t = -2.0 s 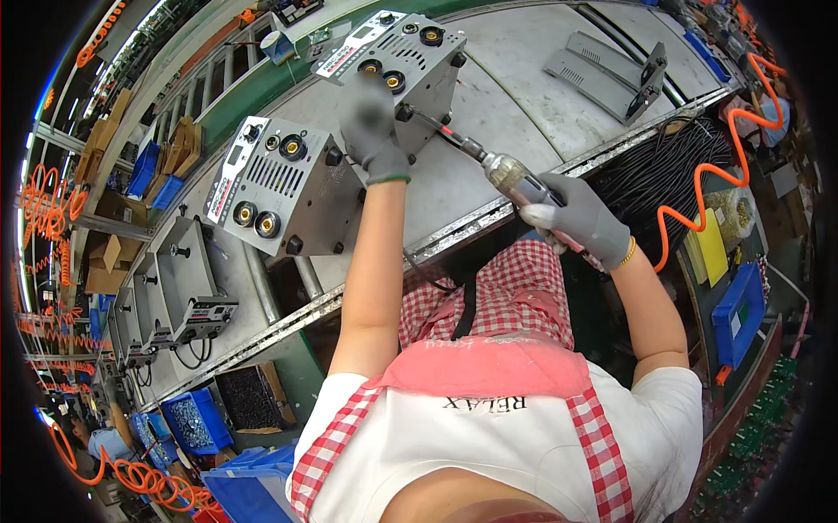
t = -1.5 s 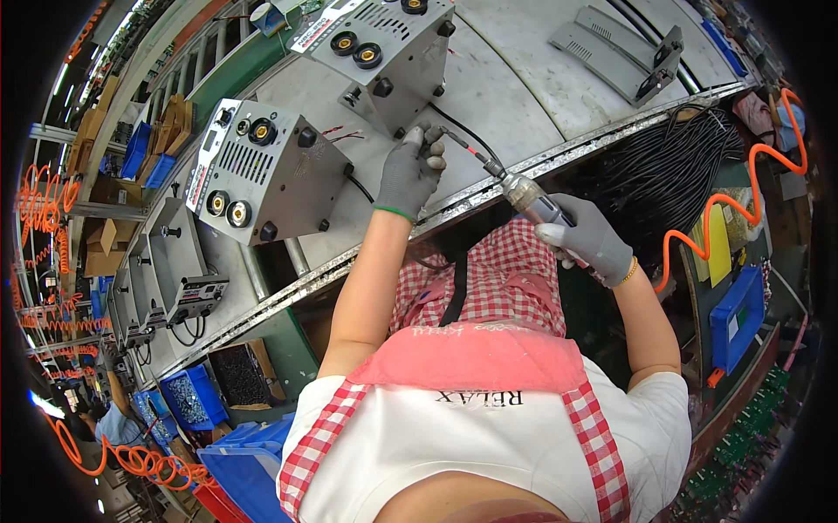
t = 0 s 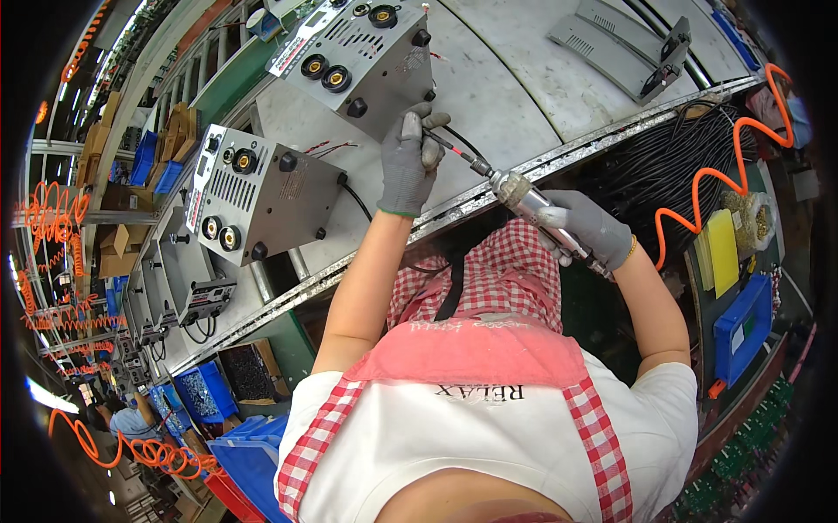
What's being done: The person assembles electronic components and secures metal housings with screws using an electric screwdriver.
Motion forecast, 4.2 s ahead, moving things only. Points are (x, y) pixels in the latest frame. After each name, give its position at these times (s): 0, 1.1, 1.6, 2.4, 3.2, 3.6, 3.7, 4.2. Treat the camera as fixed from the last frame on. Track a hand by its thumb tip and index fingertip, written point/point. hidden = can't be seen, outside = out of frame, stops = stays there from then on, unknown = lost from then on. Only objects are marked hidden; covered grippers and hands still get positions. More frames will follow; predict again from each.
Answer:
silver power screwdriver: (530, 203) (553, 103) (550, 98) (546, 104) (575, 71) (575, 78) (574, 79) (574, 89)
gray welder housing with control panel: (364, 65) (381, 76) (381, 75) (377, 75) (346, 78) (346, 78) (346, 78) (374, 53)
gray welder housing with control panel: (262, 196) (262, 196) (262, 196) (262, 196) (262, 196) (262, 196) (262, 196) (257, 167)
left hand: (413, 116)/(431, 109) outside/(397, 4) outside/(398, 5) outside/(396, 4) (299, 298)/(306, 296) (223, 349)/(217, 349) (222, 324)/(214, 321) (239, 175)/(232, 184)
right hand: (538, 216)/(528, 220) (550, 130)/(554, 131) (541, 123)/(554, 127) (542, 129)/(547, 128) (590, 88)/(602, 81) (454, 93)/(431, 86) (392, 135)/(364, 140) (401, 54)/(405, 46)

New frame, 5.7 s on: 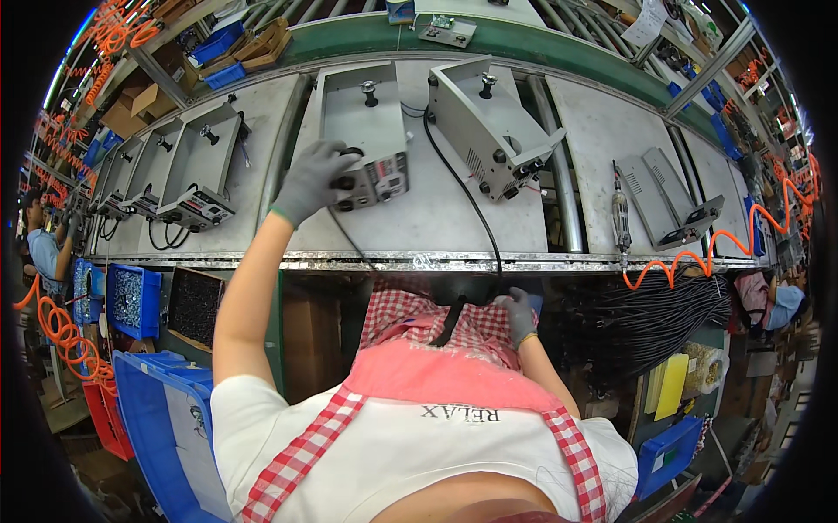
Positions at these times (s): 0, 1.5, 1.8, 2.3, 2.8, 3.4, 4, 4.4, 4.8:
silver power screwdriver: (621, 217) (621, 217) (621, 217) (621, 217) (621, 217) (621, 217) (613, 214) (579, 211) (614, 314)
gray welder housing with control panel: (491, 131) (474, 124) (476, 126) (428, 120) (369, 131) stops
gray welder housing with control panel: (364, 137) (254, 150) stops
large gray conveyor pallet board: (426, 190) (402, 173) (398, 175) (364, 169) (338, 182) (369, 173) stops
large gray conveyor pallet board: (622, 170) (622, 170) (622, 170) (622, 170) (622, 170) (622, 170) (617, 162) (601, 160) (587, 180)
left hand: (342, 185)/(353, 153) (413, 224)/(409, 212) (400, 224)/(402, 205) (347, 225)/(348, 206) (314, 228)/(310, 211) (369, 241)/(371, 225) (515, 271)/(529, 267) (522, 269)/(535, 268) (513, 260)/(526, 257)
right hand: (496, 296)/(508, 286) (515, 116)/(517, 94) (551, 165)/(568, 154) (449, 192)/(472, 153) (527, 195)/(528, 183) (607, 228)/(628, 219) (609, 237)/(619, 233) (576, 237)/(583, 235) (622, 338)/(624, 335)

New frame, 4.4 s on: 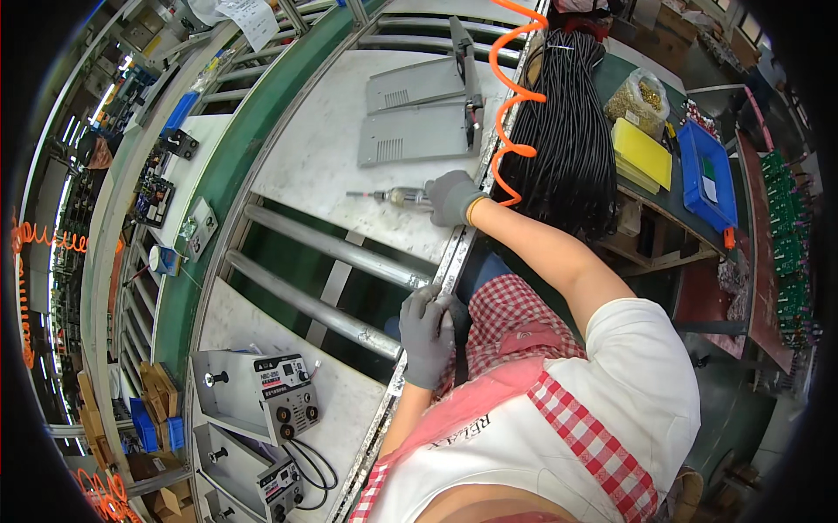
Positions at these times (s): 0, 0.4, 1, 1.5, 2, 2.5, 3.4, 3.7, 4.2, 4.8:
silver power screwdriver: (412, 199) (535, 236) (516, 196) (506, 193) (499, 194) (489, 197) stops
gray bent panel with fan and red switch: (422, 135) (422, 135) (374, 236) (322, 265) (310, 247) stops
gray metal plate with round hole: hidden hidden hidden hidden hidden hidden (653, 500) (653, 501) (717, 494) (651, 348)
large gray conveyor pallet board: (367, 150) (371, 211) (341, 235) (346, 232) (353, 225) (347, 201) stops
left hand: (442, 311)/(446, 300) (426, 333)/(427, 321) (425, 240)/(404, 218) (401, 281)/(395, 261) (414, 276)/(401, 261) (410, 278)/(399, 261) (627, 356)/(632, 352) (615, 395)/(619, 395) (679, 473)/(678, 450) (664, 370)/(665, 358)
right hand: (440, 212)/(442, 199) (566, 237)/(564, 221) (504, 191)/(506, 177) (478, 177)/(478, 167) (483, 191)/(480, 187) (509, 324)/(509, 317) (646, 498)/(634, 506) (650, 498)/(644, 494) outside outside

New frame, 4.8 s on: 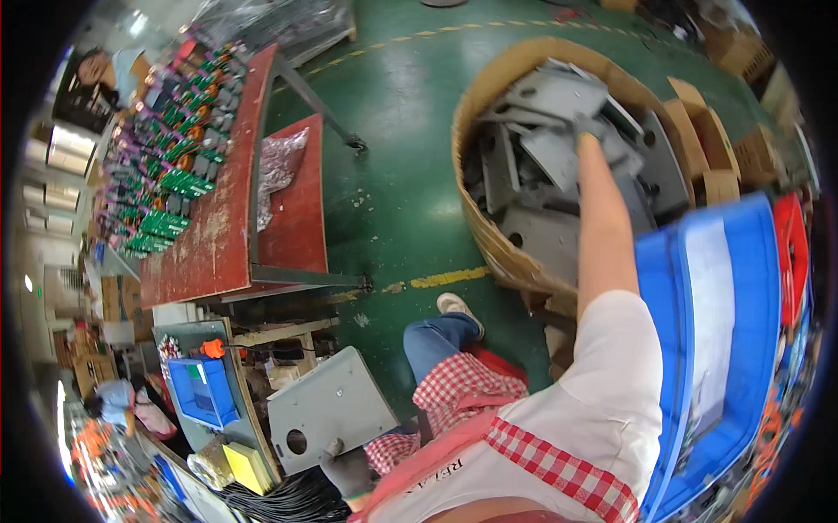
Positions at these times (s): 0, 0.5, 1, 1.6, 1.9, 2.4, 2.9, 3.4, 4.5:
gray metal plate with round hole: (330, 409) (284, 378) (213, 424) (220, 395) (205, 410) stops
gray metal plate with round hole: (557, 95) (562, 42) outside (126, 390) (166, 402) (170, 415) stops
yellow insulation sheet: hidden hidden (240, 484) (240, 484) (240, 484) (240, 483) (226, 491) (148, 404) (182, 392)
left hand: (333, 446)/(325, 419) (269, 422)/(266, 392) (211, 430)/(210, 422) (223, 401)/(226, 392) (211, 431)/(216, 423) (259, 473)/(236, 472) (236, 490)/(231, 485) (150, 424)/(145, 429) (190, 415)/(191, 416)
right hand: (571, 119)/(575, 119) (588, 68)/(580, 65) outside (106, 339)/(110, 337) (152, 360)/(156, 361) (173, 379)/(167, 389) (197, 395)/(191, 396) (151, 386)/(149, 383) (172, 367)/(173, 364)

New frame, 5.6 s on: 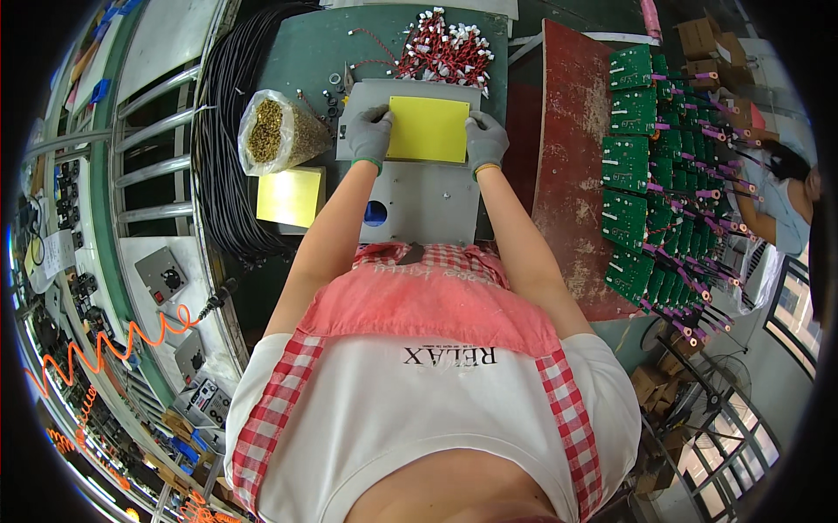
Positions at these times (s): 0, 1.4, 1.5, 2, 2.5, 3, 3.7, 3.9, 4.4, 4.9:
yellow insulation sheet: (289, 196) (427, 213) (430, 213) stops
green circuit board with coil and cable: hidden hidden hidden hidden hidden hidden (637, 292) (633, 341) (494, 288) (463, 185)
left hand: (388, 114)/(382, 108) (382, 215)/(379, 196) (385, 212)/(383, 197) (394, 196)/(389, 191) (393, 196)/(387, 191) (387, 187)/(382, 181) (358, 180)/(362, 177) (451, 217)/(453, 210) (487, 229)/(488, 213) (372, 162)/(384, 153)
right hand: (469, 120)/(471, 115) (466, 208)/(470, 197) (469, 209)/(471, 200) (472, 203)/(475, 199) (470, 202)/(473, 197) (483, 198)/(484, 193) (680, 304)/(671, 299) (690, 317)/(686, 309) (520, 258)/(538, 221) (486, 215)/(510, 162)

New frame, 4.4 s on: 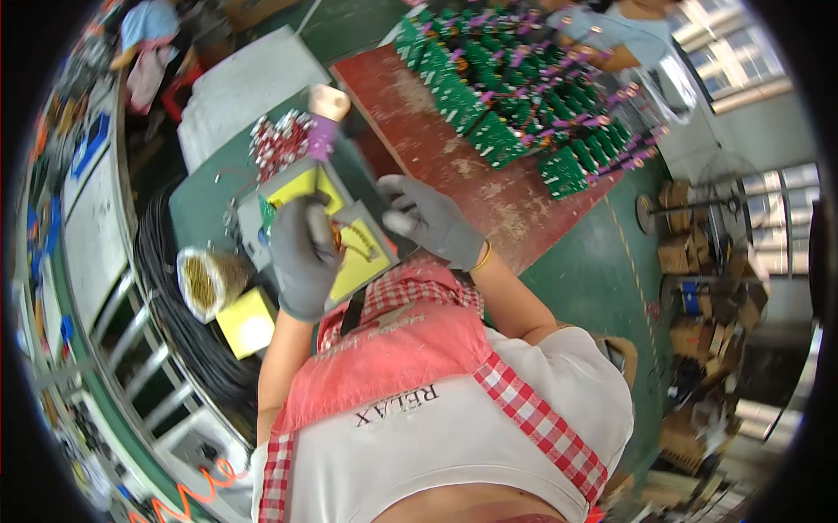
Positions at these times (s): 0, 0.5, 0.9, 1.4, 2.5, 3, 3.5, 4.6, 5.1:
green circuit board with coil and cable: (308, 225) (323, 209) (302, 201) stops
green circuit board with coil and cable: hidden hidden hidden hidden hidden (521, 217) (333, 264) (349, 259) (346, 259)
left hand: (322, 213)/(322, 205) (259, 245)/(267, 235) (259, 251)/(268, 249) (274, 205)/(270, 219) (241, 263)/(245, 265) (346, 243)/(346, 230) (287, 243)/(295, 240) (307, 308)/(316, 304) (310, 285)/(312, 289)
right hand: (395, 224)/(387, 189) (371, 224)/(358, 177) (332, 210)/(314, 175) (331, 214)/(325, 172) (631, 163)/(643, 170) (528, 167)/(532, 166) (370, 287)/(366, 230) (377, 277)/(363, 237) (375, 273)/(356, 235)

